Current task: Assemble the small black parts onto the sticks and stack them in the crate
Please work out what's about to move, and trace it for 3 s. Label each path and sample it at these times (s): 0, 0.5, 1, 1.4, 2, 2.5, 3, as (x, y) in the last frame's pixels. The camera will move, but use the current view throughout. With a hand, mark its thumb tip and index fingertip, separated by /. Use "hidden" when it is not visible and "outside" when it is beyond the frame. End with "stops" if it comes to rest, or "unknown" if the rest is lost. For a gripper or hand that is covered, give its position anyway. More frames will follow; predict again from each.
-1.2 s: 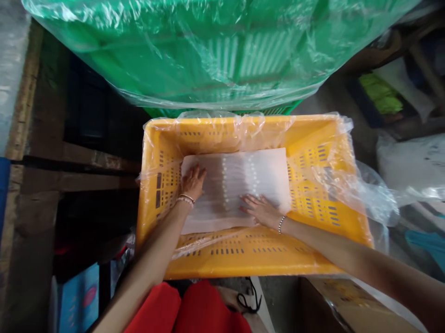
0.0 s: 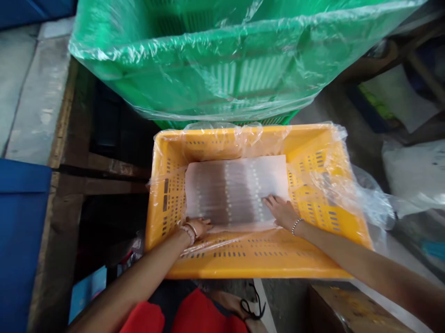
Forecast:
right hand: (278, 223)/(262, 202) (279, 222)/(266, 199) (279, 220)/(265, 194) (279, 218)/(266, 192) (270, 209)/(265, 183) (269, 190)/(272, 161) (269, 189)/(271, 166)

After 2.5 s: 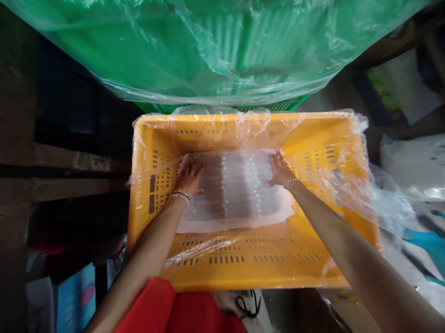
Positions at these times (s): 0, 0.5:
left hand: (200, 192)/(203, 165) (208, 201)/(208, 195)

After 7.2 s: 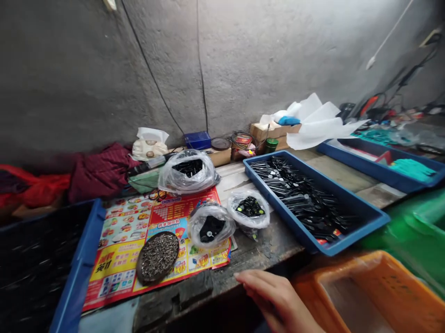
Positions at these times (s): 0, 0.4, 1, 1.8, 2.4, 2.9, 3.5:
right hand: (256, 292)/(237, 281) (217, 217)/(204, 210) (203, 183)/(198, 187) (216, 181)/(211, 178) (228, 183)/(223, 183) (263, 231)/(253, 226) (294, 236)/(284, 233)

